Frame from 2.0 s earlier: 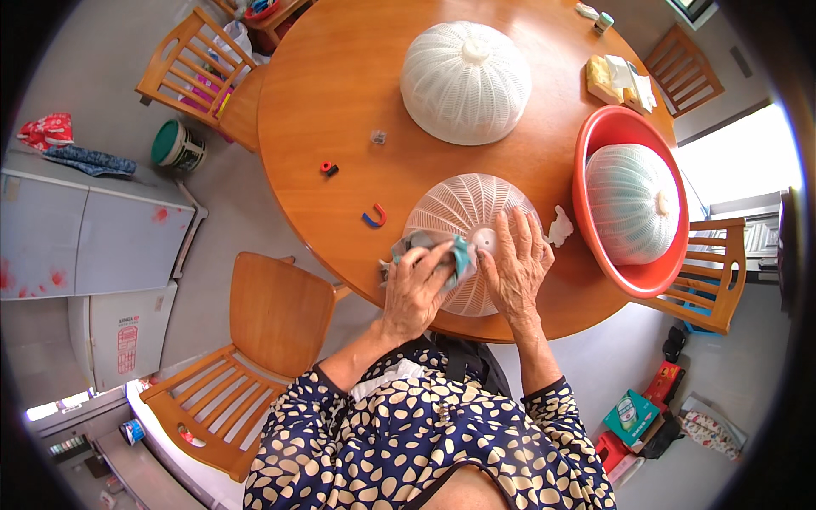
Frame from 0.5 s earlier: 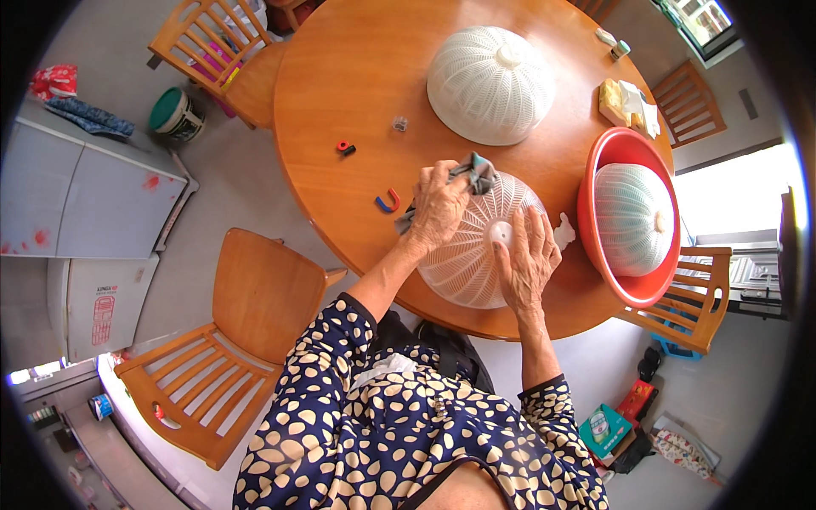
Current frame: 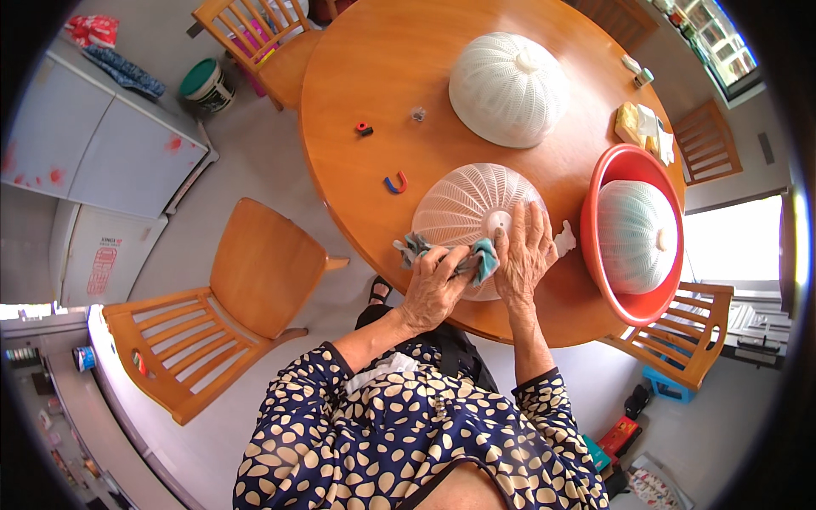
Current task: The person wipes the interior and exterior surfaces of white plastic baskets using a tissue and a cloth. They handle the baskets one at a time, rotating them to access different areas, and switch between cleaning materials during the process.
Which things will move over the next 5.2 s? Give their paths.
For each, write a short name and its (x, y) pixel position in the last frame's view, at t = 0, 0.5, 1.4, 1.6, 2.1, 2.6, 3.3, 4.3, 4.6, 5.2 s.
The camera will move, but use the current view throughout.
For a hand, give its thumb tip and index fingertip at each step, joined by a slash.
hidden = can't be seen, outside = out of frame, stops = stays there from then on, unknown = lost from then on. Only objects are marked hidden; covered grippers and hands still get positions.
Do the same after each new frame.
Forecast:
teal and grey cloth: (459, 258) (429, 189) (399, 226) (417, 207) (450, 283) (455, 208) (484, 177) (512, 192) (521, 189) (458, 180)
left hand: (464, 281)/(473, 264) (431, 212)/(432, 194) (401, 249)/(401, 228) (425, 226)/(426, 201) (444, 311)/(455, 298) (448, 244)/(463, 229) (469, 199)/(490, 187) (492, 191)/(509, 194) (507, 188)/(516, 197) (445, 172)/(467, 167)
right hand: (497, 232)/(520, 207) (495, 229)/(522, 203) (495, 228)/(523, 203) (493, 229)/(520, 202) (493, 229)/(520, 202) (491, 230)/(519, 203) (482, 246)/(504, 212) (471, 261)/(490, 225) (471, 260)/(491, 226) (469, 255)/(503, 217)

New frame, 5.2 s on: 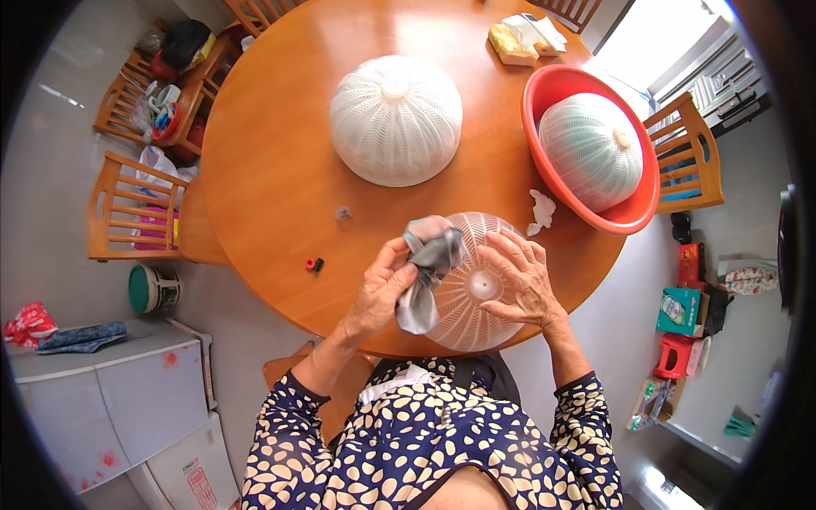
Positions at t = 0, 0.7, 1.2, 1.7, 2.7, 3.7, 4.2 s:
translucent white mesh basket: (469, 280) (470, 312) (470, 312) (464, 301) (492, 279) (490, 274) (485, 275)
teal and grey cloth: (430, 264) (486, 282) (541, 308) (489, 276) (469, 235) (517, 263) (507, 273)
left hand: (415, 268)/(427, 244) (458, 274)/(473, 248) (490, 317)/(476, 284) (466, 311)/(464, 279) (477, 285)/(472, 257) (469, 287)/(464, 261) (464, 282)/(460, 257)
right hand: (483, 303)/(484, 251) (499, 307)/(502, 292) (552, 312)/(559, 300) (486, 296)/(486, 276) (474, 260)/(469, 242) (513, 244)/(507, 229) (509, 260)/(510, 240)

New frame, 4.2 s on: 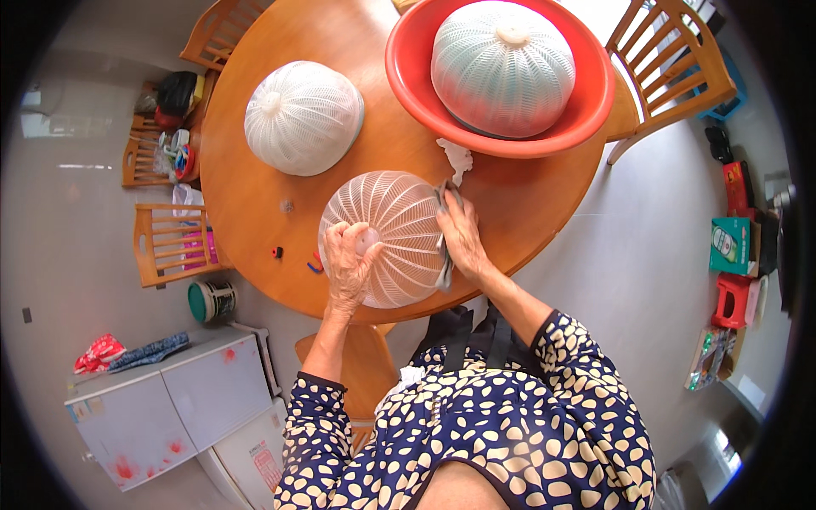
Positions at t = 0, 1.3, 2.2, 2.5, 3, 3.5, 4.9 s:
teal and grey cloth: (445, 229) (427, 255) (445, 212) (458, 226) (432, 236) (409, 182) (339, 318)
left hand: (383, 247)/(365, 225) (365, 245)/(366, 230) (379, 239)/(360, 240) (378, 239)/(361, 239) (380, 241)/(363, 241) (386, 236)/(369, 235) (321, 227)/(341, 218)
right hand: (440, 216)/(445, 193) (420, 284)/(417, 259) (447, 203)/(445, 184) (458, 229)/(466, 210) (422, 266)/(424, 240) (410, 214)/(397, 193) (331, 324)/(311, 307)

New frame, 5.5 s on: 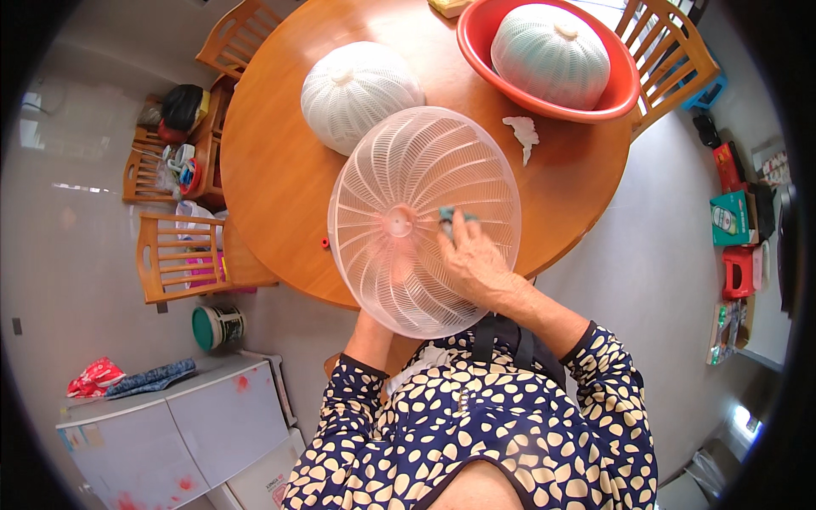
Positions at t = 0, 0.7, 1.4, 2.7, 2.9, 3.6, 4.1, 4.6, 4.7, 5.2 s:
translucent white mesh basket: (425, 222) (422, 217) (413, 218) (422, 221) (430, 216) (450, 202) (451, 216) (465, 221) stops
teal and grey cloth: (453, 221) (373, 207) (385, 227) (399, 295) (439, 262) (409, 256) (481, 202) (458, 252) (459, 270) (433, 263)
left hand: (383, 230)/(397, 216) (393, 229)/(406, 215) (393, 229)/(406, 215) (394, 226)/(409, 213) (393, 219)/(408, 206) (412, 244)/(376, 212) (396, 270)/(384, 237) (418, 269)/(391, 231) (423, 271)/(397, 234) (418, 261)/(422, 245)
right hand: (456, 258)/(446, 230) (396, 249)/(368, 216) (416, 267)/(384, 237) (427, 311)/(405, 306) (456, 293)/(445, 278) (426, 288)/(422, 277) (491, 231)/(488, 211) (466, 274)/(460, 266) (459, 251)/(450, 238) (456, 277)/(437, 278)

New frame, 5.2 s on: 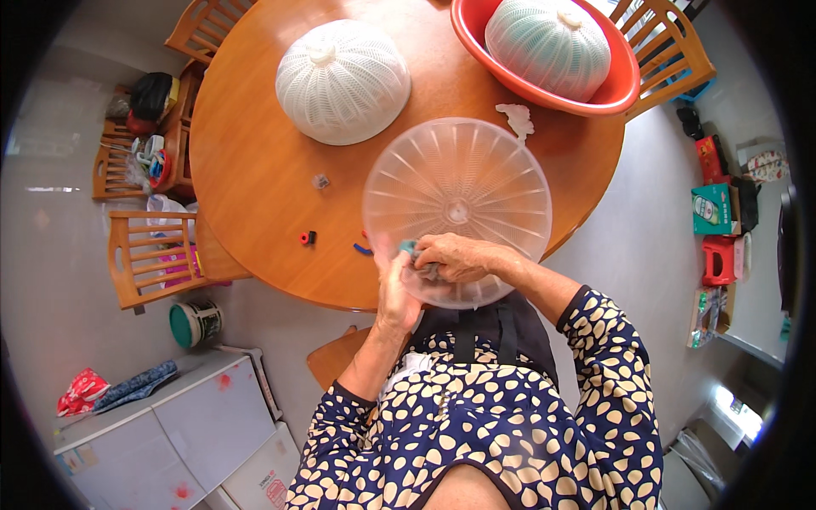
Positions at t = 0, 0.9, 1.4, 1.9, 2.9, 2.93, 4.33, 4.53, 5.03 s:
translucent white mesh basket: (456, 213) (464, 224) (469, 219) (479, 213) (474, 227) (473, 230) (477, 225) (479, 228) (479, 241)
teal and grey cloth: (418, 259) (419, 265) (403, 235) (421, 198) (423, 220) (421, 227) (408, 227) (439, 278) (424, 258)
left hand: (403, 257)/(406, 240) (383, 230)/(386, 211) (381, 230)/(393, 213) (390, 233)/(401, 218) (392, 219)/(395, 198) (391, 219)/(396, 198) (382, 225)/(400, 209) (381, 229)/(397, 207) (398, 225)/(397, 211)
right hand: (443, 273)/(422, 274) (438, 280)/(420, 275) (426, 259)/(397, 236) (426, 214)/(414, 180) (439, 256)/(424, 236) (436, 263)/(421, 244) (409, 240)/(400, 223) (441, 281)/(429, 272) (431, 266)/(421, 259)

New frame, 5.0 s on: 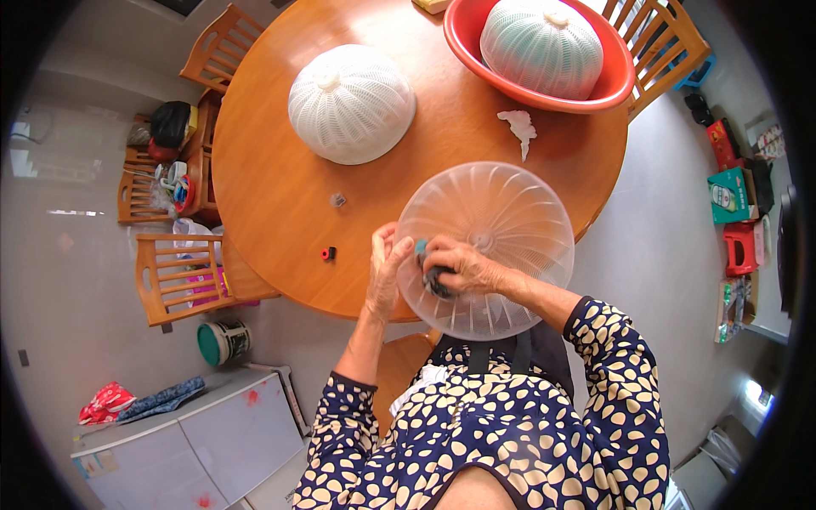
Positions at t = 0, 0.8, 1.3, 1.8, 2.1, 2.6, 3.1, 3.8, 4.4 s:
translucent white mesh basket: (483, 250) (480, 241) (481, 243) (475, 239) (472, 234) (480, 245) (481, 245) (473, 242) (479, 236)
teal and grey cloth: (432, 270) (429, 224) (422, 237) (412, 262) (433, 286) (421, 241) (432, 223) (412, 259) (432, 213)
left hand: (402, 239)/(403, 227) (401, 247)/(409, 226) (392, 245)/(412, 229) (383, 242)/(412, 226) (384, 250)/(404, 229) (390, 248)/(397, 231) (404, 241)/(409, 215) (389, 241)/(399, 220) (400, 243)/(405, 220)
right hand: (440, 278)/(429, 271) (438, 230)/(435, 216) (428, 228)/(430, 216) (410, 262)/(400, 253) (434, 292)/(422, 281) (429, 249)/(421, 239) (437, 213)/(438, 200) (418, 268)/(407, 255) (443, 231)/(437, 215)

